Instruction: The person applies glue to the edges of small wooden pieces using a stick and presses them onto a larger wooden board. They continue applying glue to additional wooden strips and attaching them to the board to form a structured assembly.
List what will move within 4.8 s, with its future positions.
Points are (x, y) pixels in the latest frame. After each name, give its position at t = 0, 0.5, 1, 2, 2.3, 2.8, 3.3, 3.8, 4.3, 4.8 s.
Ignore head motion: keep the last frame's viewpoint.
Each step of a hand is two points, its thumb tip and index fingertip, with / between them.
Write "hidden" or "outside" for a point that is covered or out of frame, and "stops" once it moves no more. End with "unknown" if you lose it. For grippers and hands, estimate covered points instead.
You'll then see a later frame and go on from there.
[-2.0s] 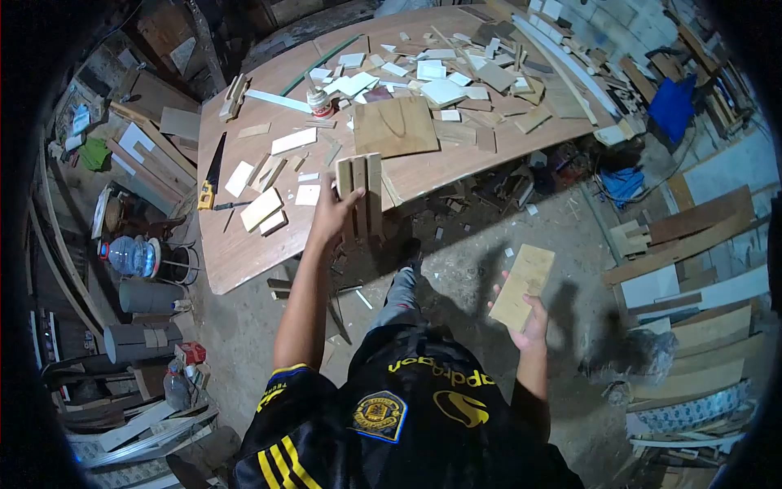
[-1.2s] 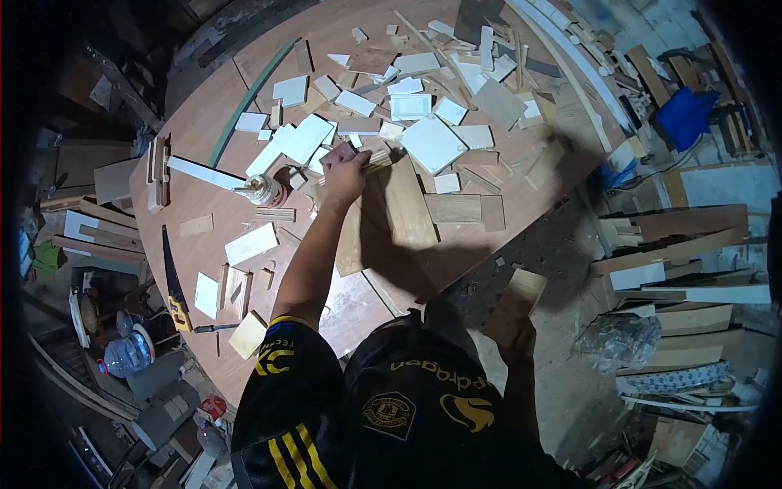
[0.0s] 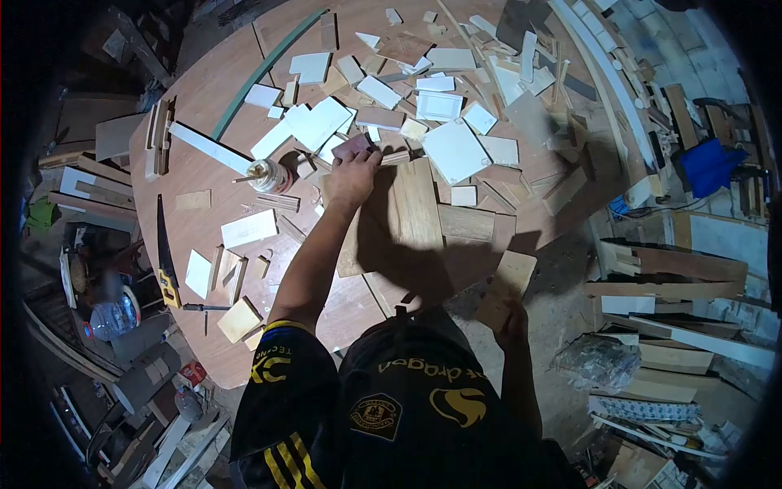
grooved wooden panel with three strips: (390, 155) (388, 160) (385, 159) (387, 160) (387, 160) (388, 159) (330, 262) (351, 304) (346, 308) (343, 320)
grooved wooden panel with three strips: (506, 290) (401, 253) (380, 265) (377, 270) (376, 267) (376, 267) (445, 275) (432, 284) (429, 311) (422, 349)
left hand: (372, 166)/(375, 155) (369, 169)/(376, 155) (368, 169)/(376, 153) (367, 171)/(376, 153) (367, 171)/(377, 153) (366, 171)/(375, 153) (326, 264)/(327, 263) (344, 310)/(343, 306) (341, 316)/(332, 310) (396, 367)/(382, 322)
right hand: (506, 300)/(497, 282) (422, 270)/(412, 243) (400, 272)/(390, 260) (390, 276)/(386, 262) (389, 273)/(386, 260) (390, 274)/(388, 263) (457, 275)/(451, 264) (459, 275)/(411, 276) (462, 297)/(403, 292) (432, 366)/(420, 328)

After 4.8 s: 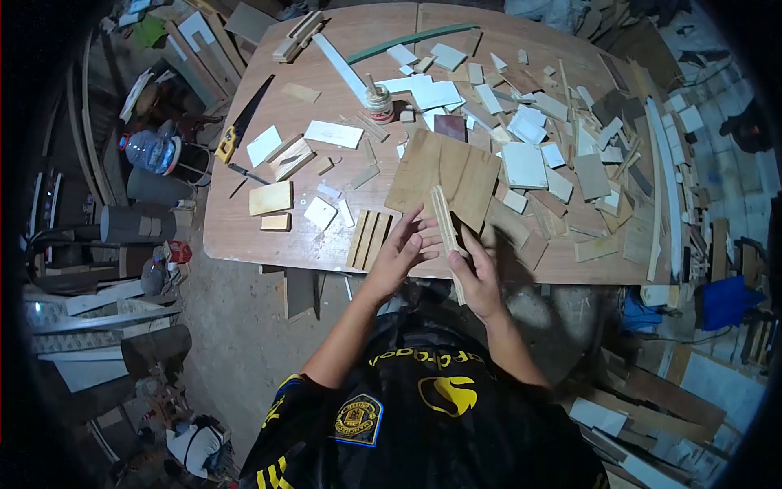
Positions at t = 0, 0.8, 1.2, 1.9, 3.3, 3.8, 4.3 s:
grooved wooden panel with three strips: (447, 238) (313, 265) (221, 234) (223, 201) (226, 196) (228, 204) (217, 225)
small wooden sanding block: (276, 222) (276, 222) (276, 222) (233, 180) (223, 214) (217, 233) (263, 139)
left hand: (420, 235)/(423, 209) (295, 246)/(312, 239) (210, 223)/(225, 225) (213, 183)/(235, 192) (218, 188)/(235, 187) (218, 190)/(237, 190) (209, 194)/(230, 199)
right hand: (450, 253)/(454, 224) (333, 276)/(325, 252) (274, 236)/(270, 215) (220, 212)/(214, 181) (195, 217)/(189, 203) (185, 222)/(182, 203) (224, 167)/(222, 155)

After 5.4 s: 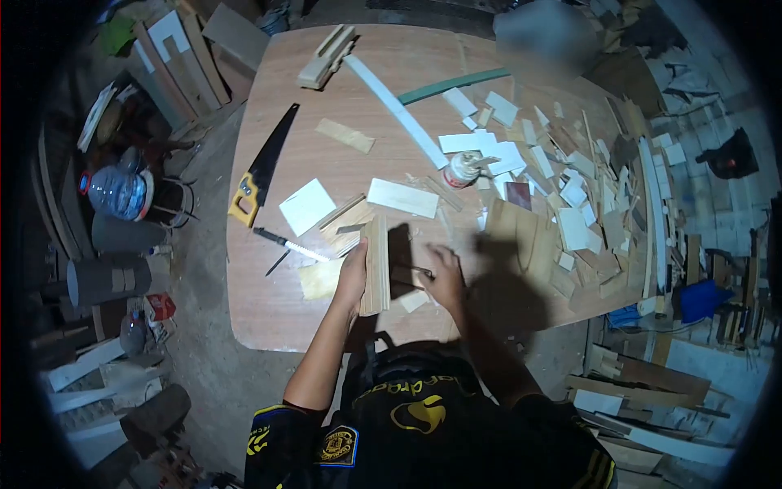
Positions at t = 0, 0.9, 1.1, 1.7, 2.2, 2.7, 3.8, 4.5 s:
grooved wooden panel with three strips: (376, 264) (424, 203) (437, 181) (449, 184) (453, 190) (442, 188) (451, 197) (452, 196)
glue-coated wooden stick: (480, 163) (490, 159) (491, 163) (494, 164) (497, 162) (500, 157) (487, 174) (488, 168)
left hand: (360, 241)/(376, 247) (416, 178)/(433, 189) (429, 156)/(449, 168) (436, 157)/(451, 170) (437, 163)/(449, 170) (427, 164)/(445, 171) (437, 172)/(452, 180) (436, 172)/(451, 180)
right hand: (424, 271)/(430, 244) (490, 157)/(490, 154) (491, 161)/(492, 156) (496, 154)/(496, 152) (499, 155)/(500, 151) (506, 154)/(509, 149) (483, 175)/(483, 168) (484, 165)/(485, 161)

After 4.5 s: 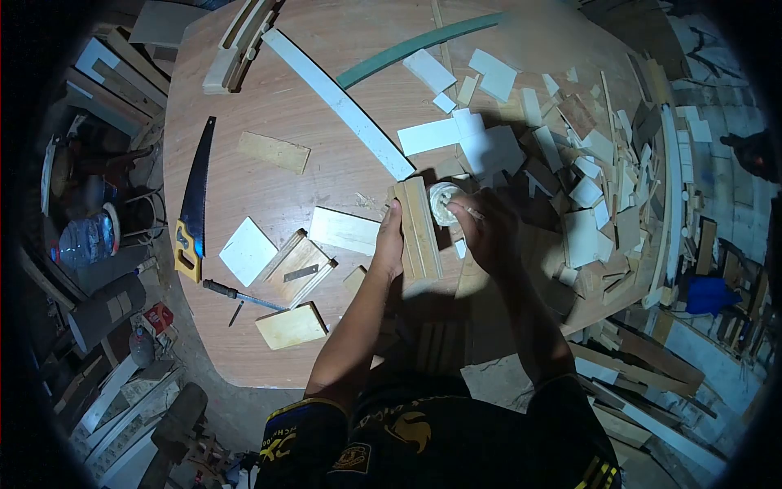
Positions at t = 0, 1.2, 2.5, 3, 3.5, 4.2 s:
grooved wooden panel with three strips: (417, 230) (369, 382) (363, 467) (383, 470) outside outside
glue-coated wooden stick: (463, 208) (457, 376) outside outside outside outside
left hand: (391, 200)/(416, 201) (349, 356)/(391, 365) (340, 465)/(378, 459) (357, 473)/(393, 459) outside outside
right hand: (456, 209)/(457, 205) (548, 382)/(533, 376) outside outside outside outside

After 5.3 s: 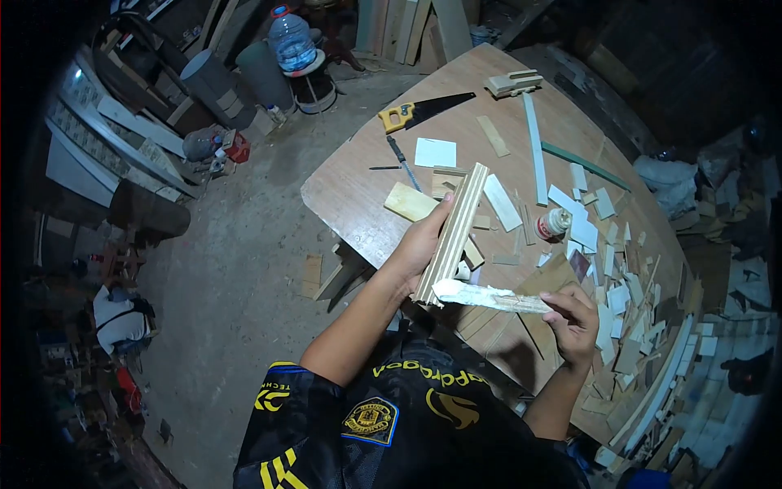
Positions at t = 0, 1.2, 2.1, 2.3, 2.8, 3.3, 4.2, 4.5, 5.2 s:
grooved wooden panel with three strips: (452, 233) (506, 261) (459, 190) (448, 184) (445, 183) (455, 181) (458, 173) stops
glue-coated wooden stick: (492, 297) (551, 302) (496, 269) (483, 259) (483, 248) (486, 256) (495, 245) (501, 219) (493, 246)
left hand: (449, 196)/(473, 221) (515, 224)/(525, 250) (459, 152)/(477, 183) (445, 142)/(467, 171) (445, 136)/(465, 166) (454, 137)/(474, 169) (460, 131)/(478, 161) stops
right hand: (539, 317)/(545, 292) (576, 342)/(588, 325) (559, 282)/(545, 284) (544, 261)/(530, 270) (537, 246)/(525, 261) (543, 253)/(532, 264) (559, 235)/(549, 245) (556, 229)/(546, 239) (553, 236)/(544, 248)

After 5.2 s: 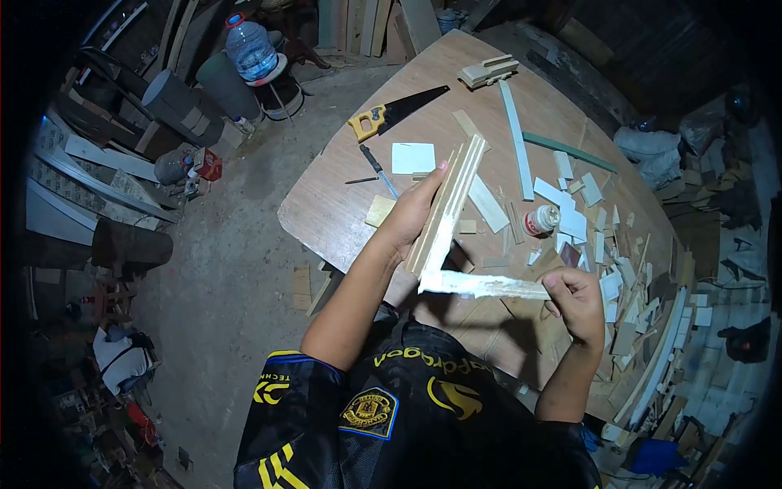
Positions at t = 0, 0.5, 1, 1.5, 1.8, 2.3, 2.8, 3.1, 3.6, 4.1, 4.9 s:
grooved wooden panel with three strips: (447, 207) (446, 210) (440, 209) (433, 212) (429, 212) (424, 213) (432, 218) (442, 224) (455, 220) (453, 210) (481, 229)
glue-coated wooden stick: (485, 286) (487, 280) (481, 282) (483, 264) (473, 277) (478, 260) (476, 276) (506, 235) (487, 279) (508, 245) (517, 277)
left hand: (444, 165)/(466, 195) (445, 166)/(466, 200) (439, 166)/(461, 200) (433, 165)/(454, 194) (430, 165)/(451, 197) (422, 167)/(448, 196) (431, 169)/(455, 200) (448, 174)/(467, 204) (461, 173)/(478, 204) (459, 165)/(474, 201) (497, 188)/(505, 221)
right hand: (548, 274)/(539, 283) (550, 276)/(539, 284) (542, 278)/(531, 286) (542, 273)/(530, 282) (536, 277)/(525, 285) (538, 274)/(528, 281) (538, 274)/(527, 282) (560, 260)/(547, 268) (553, 279)/(541, 286) (560, 278)/(550, 274) (551, 310)/(562, 294)

